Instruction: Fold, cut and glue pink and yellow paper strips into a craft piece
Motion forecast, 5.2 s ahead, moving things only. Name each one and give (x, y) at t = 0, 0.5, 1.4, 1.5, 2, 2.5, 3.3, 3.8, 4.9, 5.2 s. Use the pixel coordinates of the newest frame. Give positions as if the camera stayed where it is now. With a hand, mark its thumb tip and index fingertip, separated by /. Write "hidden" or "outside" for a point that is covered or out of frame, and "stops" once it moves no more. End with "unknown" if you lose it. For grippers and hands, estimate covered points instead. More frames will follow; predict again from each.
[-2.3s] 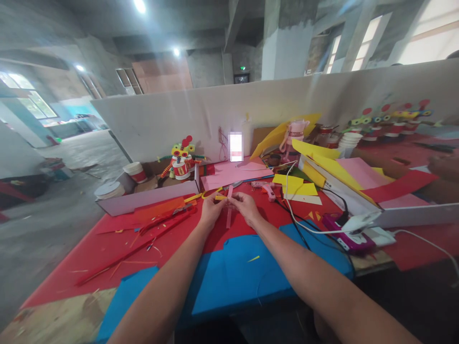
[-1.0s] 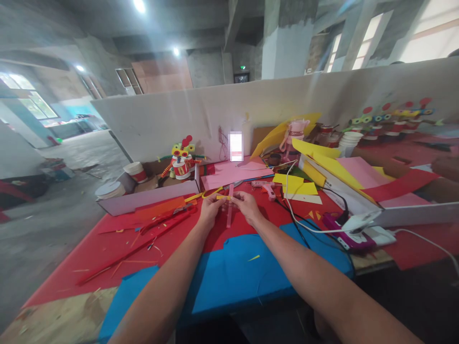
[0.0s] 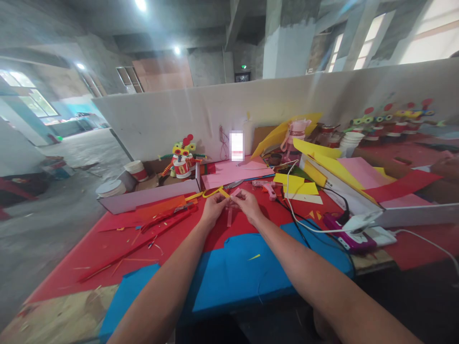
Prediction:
right hand: (229, 196)/(233, 197) (230, 195)/(234, 198) (235, 189)/(237, 195) (242, 185)/(240, 193) (228, 197)/(231, 198) (233, 191)/(235, 196) (230, 198)/(233, 197) (239, 185)/(235, 194) (229, 195)/(230, 195) (230, 195)/(231, 196)

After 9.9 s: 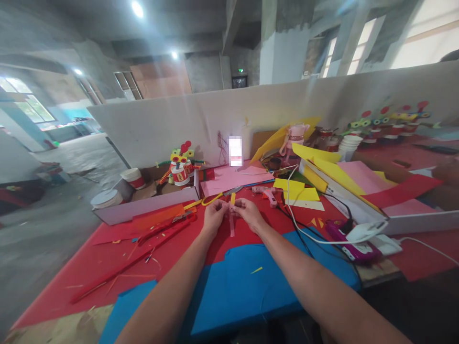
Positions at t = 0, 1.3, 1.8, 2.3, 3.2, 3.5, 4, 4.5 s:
left hand: (230, 203)/(228, 207) (231, 204)/(232, 204) (230, 204)/(229, 209) (232, 204)/(230, 207) (238, 203)/(238, 201) (237, 198)/(235, 199) stops
right hand: (229, 206)/(233, 205) (232, 202)/(236, 202) (231, 203)/(234, 205) (232, 203)/(233, 203) (240, 195)/(239, 198) (237, 196)/(238, 199) (236, 199)/(235, 199) (235, 201)/(236, 199)

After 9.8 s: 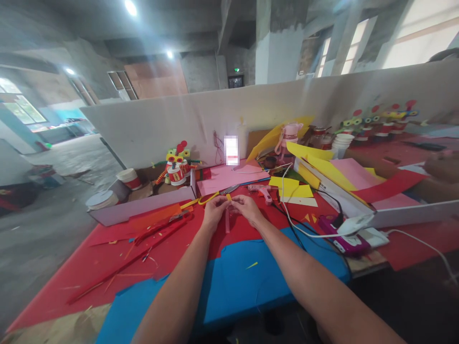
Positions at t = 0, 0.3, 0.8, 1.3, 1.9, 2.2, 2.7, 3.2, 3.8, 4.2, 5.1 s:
pink hot glue gun: (261, 190) (261, 190) (261, 190) (261, 190) (261, 190) (261, 190) (261, 190) (261, 190) (261, 190) (260, 190) (250, 195)
right hand: (227, 202)/(230, 201) (228, 201)/(230, 201) (233, 201)/(231, 199) (233, 198)/(233, 196) (228, 203)/(231, 199) (233, 197)/(234, 196) (231, 200)/(233, 199) (231, 200)/(233, 198) (233, 197)/(237, 197) (265, 198)/(266, 191) (247, 201)/(249, 196)

